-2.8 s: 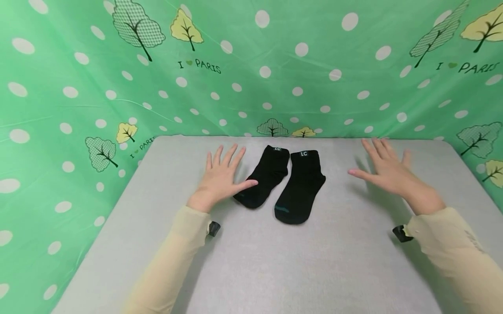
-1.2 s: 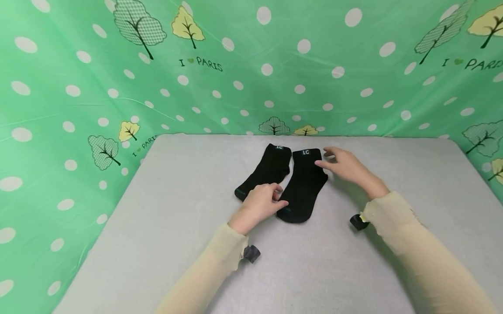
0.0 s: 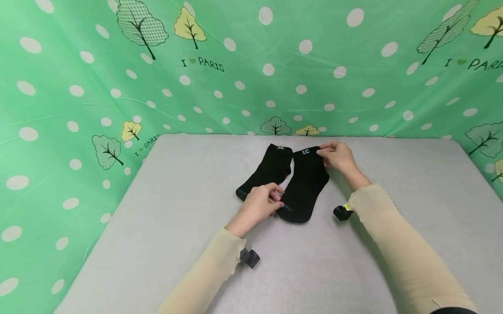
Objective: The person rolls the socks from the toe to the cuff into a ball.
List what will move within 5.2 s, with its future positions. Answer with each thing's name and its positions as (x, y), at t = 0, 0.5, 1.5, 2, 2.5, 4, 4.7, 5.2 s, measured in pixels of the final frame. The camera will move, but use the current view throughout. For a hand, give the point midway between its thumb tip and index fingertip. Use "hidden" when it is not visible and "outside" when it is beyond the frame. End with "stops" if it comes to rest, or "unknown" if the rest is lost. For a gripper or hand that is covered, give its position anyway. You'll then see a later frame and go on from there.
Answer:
black ankle sock: (304, 185) (298, 179) (268, 175) (270, 168) (274, 169) (281, 181) stops
black ankle sock: (268, 173) (268, 173) (268, 173) (272, 173) (277, 173) (281, 178) stops
left hand: (281, 200) (270, 193) (235, 186) (237, 186) (247, 186) (269, 205) (267, 212) (267, 210)
right hand: (318, 149) (316, 142) (287, 144) (258, 184) (268, 197) (288, 205) (289, 207) (288, 211)

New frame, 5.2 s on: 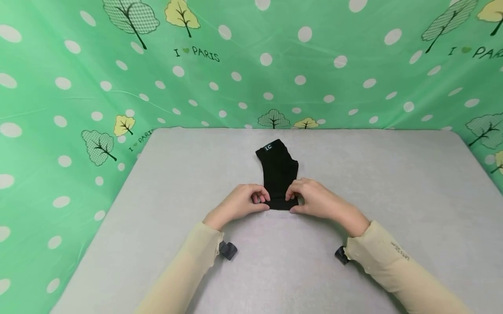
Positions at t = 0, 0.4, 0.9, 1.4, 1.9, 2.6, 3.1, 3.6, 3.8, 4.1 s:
left hand: (266, 206) (265, 201) (262, 194) (263, 197) (265, 202) (263, 193) (264, 186) (263, 184) (264, 185) (264, 189)
right hand: (287, 207) (287, 199) (288, 192) (288, 195) (289, 201) (291, 194) (293, 192) (294, 189) (293, 191) (292, 193)

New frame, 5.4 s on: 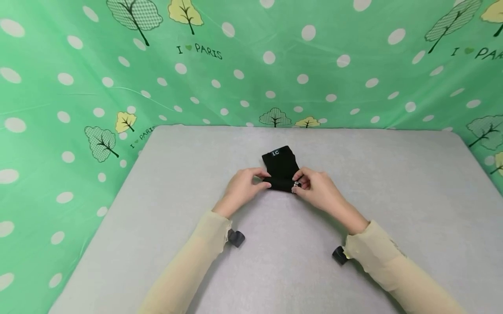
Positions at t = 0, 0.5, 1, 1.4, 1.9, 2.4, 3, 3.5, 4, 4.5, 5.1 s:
left hand: (268, 181) (268, 178) (266, 179) (267, 177) (268, 180) (268, 179) (268, 175) (266, 179) (269, 179) (268, 176) (277, 171)
right hand: (292, 186) (294, 182) (291, 185) (293, 184) (292, 180) (293, 184) (295, 177) (290, 182) (293, 179) (288, 184) (289, 172)

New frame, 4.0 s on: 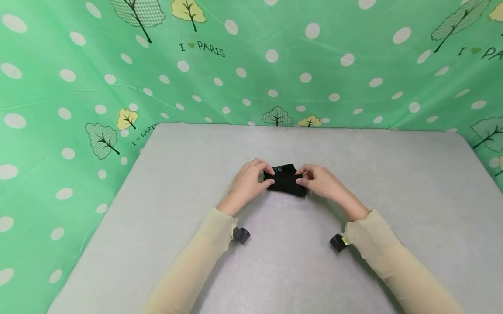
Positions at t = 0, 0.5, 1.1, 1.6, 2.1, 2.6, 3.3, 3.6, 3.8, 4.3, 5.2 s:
black ankle sock: (284, 180) (284, 177) (288, 172) (287, 168) (287, 174) (291, 174) (298, 177) (299, 176) (296, 177) (300, 181) (301, 182)
black ankle sock: (284, 181) (284, 178) (288, 172) (287, 168) (287, 174) (291, 174) (298, 177) (299, 176) (296, 177) (300, 181) (301, 182)
left hand: (271, 179) (270, 176) (278, 170) (283, 169) (281, 168) (284, 168) (291, 169) (297, 170) (292, 172) (298, 179) (302, 178)
right hand: (295, 179) (290, 184) (291, 171) (290, 170) (298, 171) (303, 173) (304, 167) (303, 168) (301, 171) (305, 167) (305, 171)

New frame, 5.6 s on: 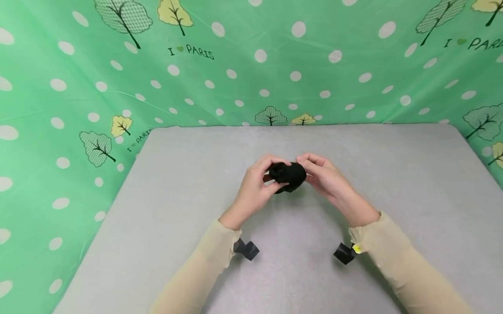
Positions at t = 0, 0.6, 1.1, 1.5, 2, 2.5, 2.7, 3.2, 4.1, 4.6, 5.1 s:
black ankle sock: (288, 176) (278, 167) (277, 165) (277, 160) (277, 160) (275, 159) (276, 161) (279, 165) (279, 168) stops
black ankle sock: (288, 176) (278, 167) (277, 165) (277, 160) (277, 160) (275, 159) (276, 161) (279, 165) (279, 168) stops
left hand: (286, 174) (275, 165) (273, 165) (266, 159) (268, 159) (271, 157) (272, 160) stops
right hand: (295, 162) (293, 170) (298, 165) (302, 160) (292, 167) (281, 168) (285, 166) (288, 163) (290, 166) (286, 168) (287, 176)

